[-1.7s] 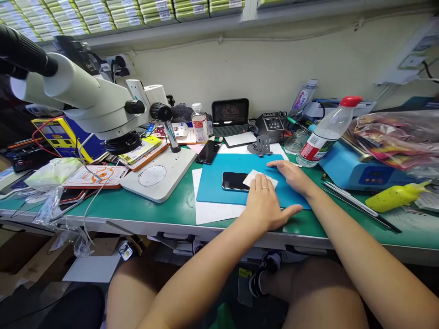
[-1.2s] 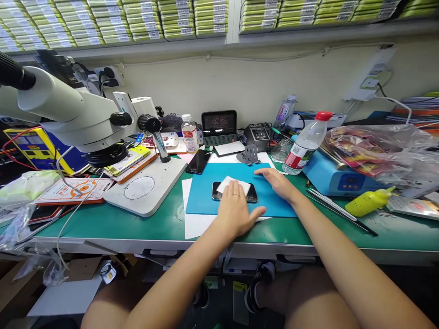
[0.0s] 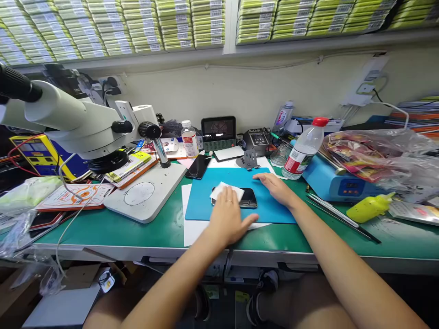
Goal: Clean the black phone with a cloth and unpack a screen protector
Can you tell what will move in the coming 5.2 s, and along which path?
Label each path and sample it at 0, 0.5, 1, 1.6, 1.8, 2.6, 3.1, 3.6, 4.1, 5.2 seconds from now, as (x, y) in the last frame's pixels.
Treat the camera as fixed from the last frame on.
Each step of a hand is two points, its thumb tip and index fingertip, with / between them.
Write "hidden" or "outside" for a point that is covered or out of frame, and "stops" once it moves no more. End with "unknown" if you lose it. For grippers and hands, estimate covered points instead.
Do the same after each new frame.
white cleaning cloth: (227, 192) (239, 193) (248, 190) (245, 196) (224, 192) (230, 190) (215, 190) (241, 201) (218, 199) (222, 191)
left hand: (258, 214)/(233, 190) (267, 221)/(246, 193) (286, 219)/(258, 191) (280, 225)/(253, 194) (252, 213)/(232, 190) (261, 213)/(237, 189) (245, 210)/(225, 188) (270, 223)/(245, 197) (241, 219)/(227, 199) (241, 207)/(230, 191)
right hand: (260, 176)/(251, 180) (260, 177)/(252, 180) (263, 177)/(253, 181) (259, 178)/(251, 182) (257, 180)/(251, 183) (256, 180)/(250, 183) (258, 179)/(250, 184) (259, 180)/(250, 185) (252, 180)/(249, 183) (260, 178)/(251, 185)

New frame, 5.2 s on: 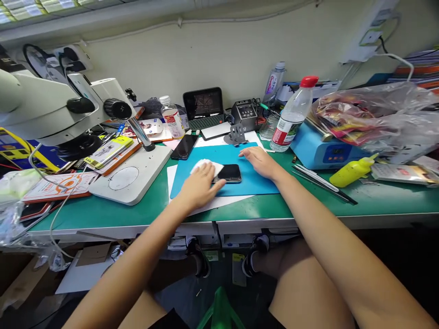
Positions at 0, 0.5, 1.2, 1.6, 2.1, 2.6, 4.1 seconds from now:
white cleaning cloth: (206, 167) (204, 170) (213, 168) (209, 171) (201, 162) (215, 172) (197, 170)
left hand: (226, 181)/(217, 167) (220, 184)/(213, 169) (215, 177)/(220, 173) (202, 160)/(207, 165) (197, 156)/(205, 159) (203, 177)/(208, 166) (199, 183)/(202, 157)
right hand: (244, 150)/(237, 160) (245, 149)/(237, 160) (227, 173)/(226, 165) (209, 183)/(207, 161) (187, 193)/(195, 164) (206, 194)/(210, 165) (186, 194)/(191, 181)

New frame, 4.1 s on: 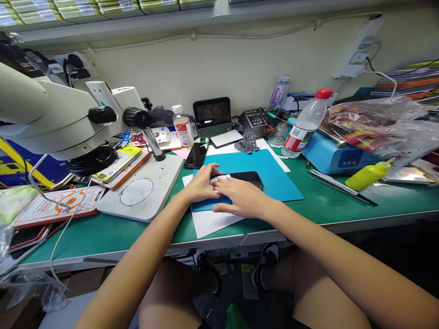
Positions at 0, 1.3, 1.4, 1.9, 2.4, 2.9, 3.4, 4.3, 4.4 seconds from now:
white cleaning cloth: (222, 181) (231, 184) (243, 188) (249, 189) (240, 188) (244, 188) (238, 184) (240, 177) (231, 181)
left hand: (221, 194)/(222, 167) (224, 193)/(223, 170) (225, 193)/(222, 170) (226, 193)/(223, 171) (228, 195)/(225, 176) (228, 194)/(224, 178) (228, 194)/(224, 180) (229, 196)/(226, 177) (229, 197)/(226, 177)
right hand: (215, 208)/(214, 192) (222, 212)/(225, 183) (232, 209)/(232, 182) (241, 213)/(241, 184) (235, 207)/(233, 183) (242, 200)/(234, 187) (237, 194)/(230, 190) (226, 200)/(231, 175) (224, 205)/(229, 176)

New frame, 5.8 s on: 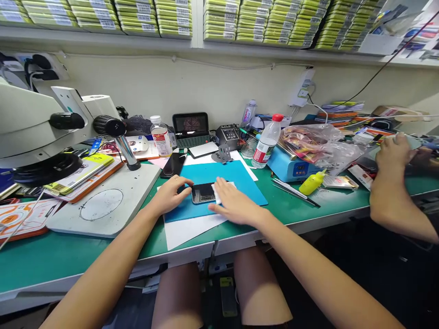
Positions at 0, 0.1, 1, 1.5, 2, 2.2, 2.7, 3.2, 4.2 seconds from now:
white cleaning cloth: (221, 192) (218, 188) (213, 181) (213, 185) (209, 181) (205, 184) (209, 193) (212, 191) (207, 194)
left hand: (190, 188)/(192, 185) (190, 188)/(193, 184) (186, 180)/(187, 170) (188, 183)/(191, 180) (185, 179)/(188, 176) (183, 178)/(186, 176) (198, 200)/(197, 181) stops
right hand: (204, 207)/(211, 184) (201, 198)/(211, 178) (198, 191)/(207, 174) (196, 195)/(204, 177) (196, 189)/(202, 173) (193, 195)/(200, 175) (195, 209)/(201, 181) (199, 205)/(203, 180) (188, 214)/(196, 185)

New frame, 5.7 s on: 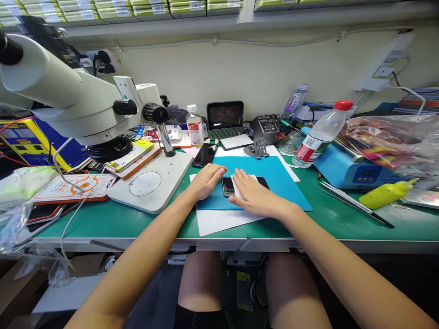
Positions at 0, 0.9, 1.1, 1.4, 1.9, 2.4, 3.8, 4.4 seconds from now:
white cleaning cloth: (241, 185) (250, 183) (247, 177) (253, 186) (250, 181) (248, 180) stops
left hand: (222, 169)/(228, 172) (230, 193)/(231, 181) (233, 196)/(232, 181) stops
right hand: (226, 199)/(229, 175) (234, 195)/(238, 171) (233, 188)/(238, 168) (238, 198)/(239, 173) (234, 195)/(238, 172) (234, 192)/(238, 171) (229, 191)/(234, 168) (233, 186)/(238, 166)

